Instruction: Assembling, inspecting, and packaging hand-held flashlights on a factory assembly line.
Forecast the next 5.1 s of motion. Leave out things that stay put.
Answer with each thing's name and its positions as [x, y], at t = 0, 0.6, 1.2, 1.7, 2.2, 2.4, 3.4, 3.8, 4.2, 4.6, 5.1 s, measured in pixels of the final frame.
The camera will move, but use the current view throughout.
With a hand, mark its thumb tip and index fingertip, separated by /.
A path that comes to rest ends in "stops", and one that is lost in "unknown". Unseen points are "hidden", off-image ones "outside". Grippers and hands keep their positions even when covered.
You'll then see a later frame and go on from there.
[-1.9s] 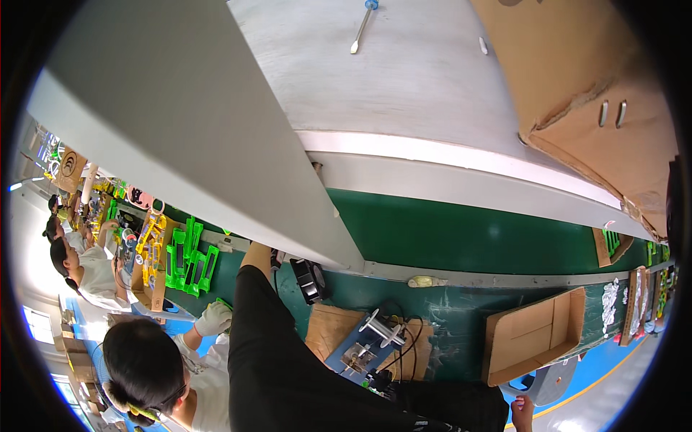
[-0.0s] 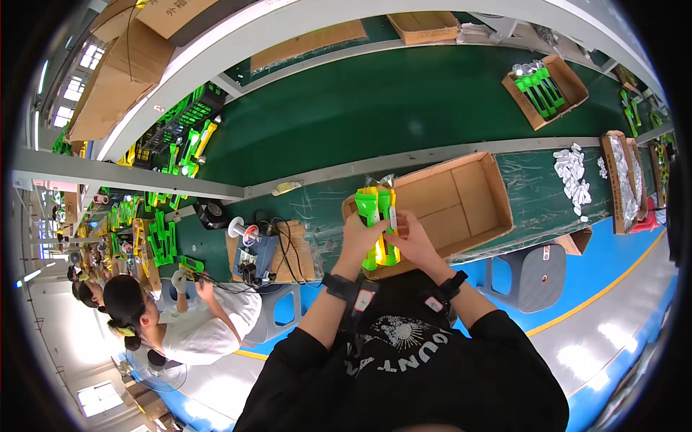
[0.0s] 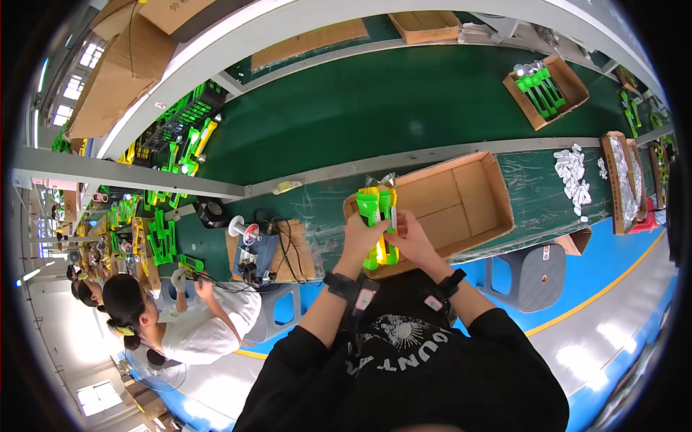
green and yellow flashlight: [387, 225] [380, 238] [365, 230] [365, 230] [365, 230] [365, 230] [373, 251] [374, 249] [374, 245] [372, 245] [365, 239]
green and yellow flashlight: [370, 225] [312, 250] [376, 235] [415, 223] [413, 229] [411, 230] [397, 232] [394, 233] stops
left hand: [386, 222]/[375, 210] [333, 238]/[324, 233] [377, 218]/[390, 217] [422, 216]/[420, 220] [413, 213]/[404, 219] [408, 200]/[412, 212] [384, 202]/[375, 194] [379, 205]/[379, 197] [373, 201]/[370, 195] [369, 215]/[363, 205] [350, 229]/[342, 218]
right hand: [386, 237]/[392, 212] [378, 246]/[380, 228] [387, 237]/[386, 219] [419, 227]/[422, 209] [413, 230]/[418, 217] [412, 232]/[417, 217] [396, 235]/[401, 220] [395, 235]/[403, 221] [395, 236]/[403, 224] [392, 242]/[408, 218] [394, 245]/[407, 223]

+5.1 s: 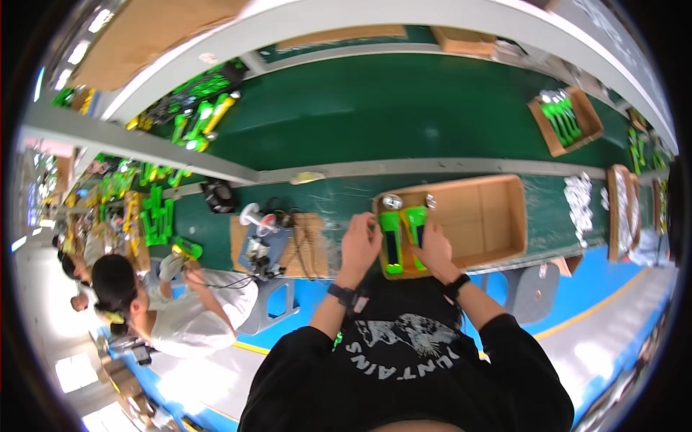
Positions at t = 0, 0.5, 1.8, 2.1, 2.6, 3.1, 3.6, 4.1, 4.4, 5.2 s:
green and yellow flashlight: hidden hidden [211, 156] [204, 161] [198, 220] [407, 224] [453, 235] stops
green and yellow flashlight: hidden hidden hidden hidden hidden hidden hidden [186, 167] [210, 164] [199, 228]
left hand: [379, 228]/[373, 216] [196, 199]/[186, 198] [214, 164]/[208, 158] [211, 166]/[203, 160] [217, 229]/[202, 230] [310, 244]/[292, 217] [229, 196]/[219, 190] [194, 179]/[186, 175] [205, 169]/[203, 156] [212, 219]/[207, 225]
right hand: [415, 249]/[430, 229] [439, 235]/[456, 212] [460, 272]/[474, 261] [456, 270]/[468, 261] [295, 261]/[297, 231] [421, 226]/[420, 213] [460, 231]/[460, 223] [482, 227]/[485, 224] [509, 243]/[514, 242] [317, 265]/[321, 233]

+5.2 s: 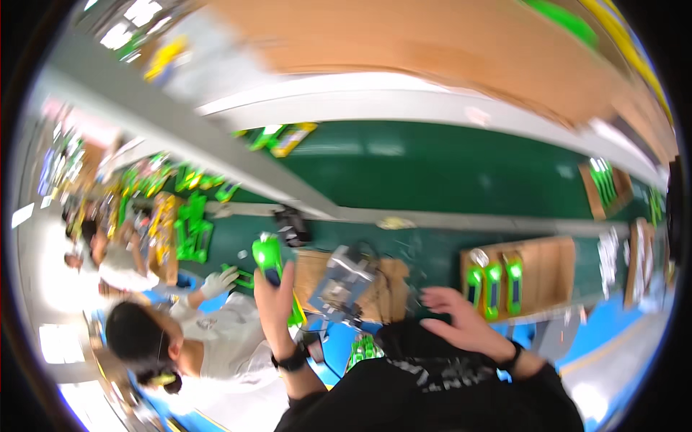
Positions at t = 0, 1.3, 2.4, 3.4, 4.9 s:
green and yellow flashlight: [275, 276] [534, 274] [531, 279] stops
green and yellow flashlight: [220, 189] [220, 189] [220, 189] [240, 203] [539, 273]
left hand: [289, 266]/[277, 269] [275, 274]/[268, 267] [237, 200]/[230, 192] [236, 194]/[248, 204] [448, 295]/[440, 288]
right hand: [428, 325]/[430, 293] [535, 282]/[536, 260] [555, 290]/[557, 279] [505, 271]/[506, 261] [539, 278]/[541, 269]

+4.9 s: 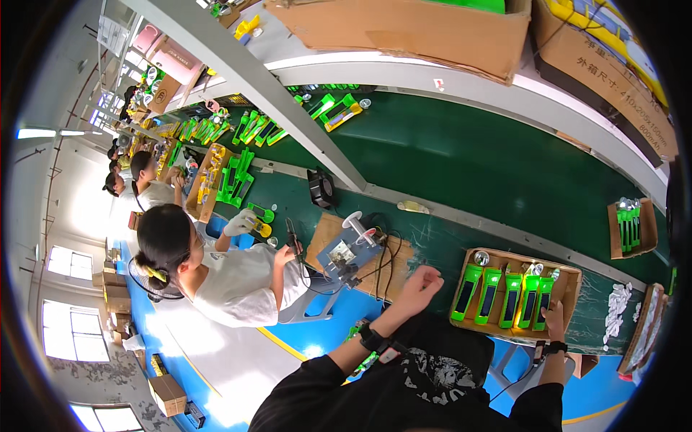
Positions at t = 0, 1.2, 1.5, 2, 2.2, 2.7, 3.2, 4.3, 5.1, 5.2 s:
green and yellow flashlight: [342, 112] [342, 112] [342, 112] [332, 111] [338, 119] [386, 133] [506, 283] [556, 303] stops
left hand: [441, 280]/[437, 273] [333, 127]/[317, 99] [329, 124]/[320, 96] [328, 118]/[325, 104] [335, 122]/[331, 113] [399, 125]/[390, 125] [515, 280]/[510, 278] [358, 214]/[353, 207] [317, 119]/[313, 108] [319, 121]/[314, 109]

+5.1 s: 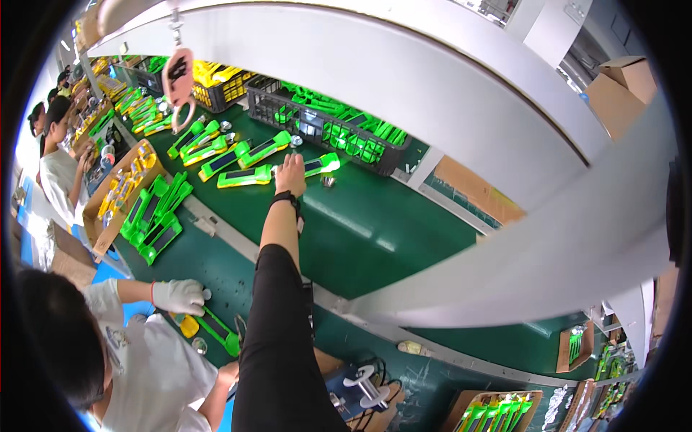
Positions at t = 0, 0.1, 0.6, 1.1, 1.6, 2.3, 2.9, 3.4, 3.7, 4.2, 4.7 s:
green and yellow flashlight: [315, 166] [317, 166] [301, 192] [283, 187] [262, 193] outside outside [523, 430] [529, 423] [527, 430] [523, 409]
small black fan: [308, 308] [308, 308] [308, 308] [308, 308] [308, 308] [308, 308] [308, 308] [294, 305] [295, 298] [295, 295] [296, 305]
left hand: [299, 178]/[300, 161] [298, 182]/[299, 162] [289, 205]/[286, 192] [269, 200]/[268, 186] [280, 227]/[248, 214] [406, 420]/[372, 388] outside [323, 320]/[308, 329] [320, 316]/[309, 318] [320, 313]/[310, 317] outside/[428, 429]
right hand: outside outside outside outside outside/[468, 416] outside/[457, 418] outside outside/[528, 422] [528, 428]/[532, 416] outside/[534, 423] [522, 419]/[527, 410]

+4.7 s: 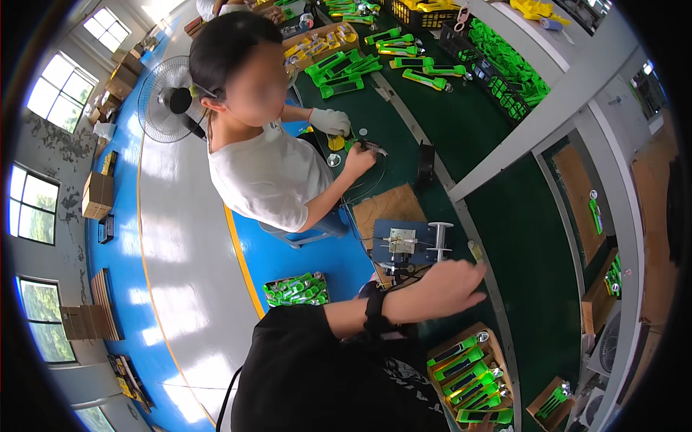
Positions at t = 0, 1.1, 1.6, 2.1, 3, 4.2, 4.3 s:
green and yellow flashlight: [484, 416] [483, 403] [467, 364] [478, 362] [464, 356] hidden hidden
left hand: [477, 293]/[470, 277] [408, 319]/[416, 316] [412, 335]/[418, 318] [396, 330]/[392, 320] [379, 327]/[383, 314] [442, 156]/[435, 141] [438, 107]/[434, 97]
right hand: [477, 423]/[486, 420] [484, 402]/[490, 392] [472, 361]/[480, 356] [480, 354]/[486, 353] [466, 352]/[468, 353] [461, 382]/[463, 380] [460, 387]/[463, 386]

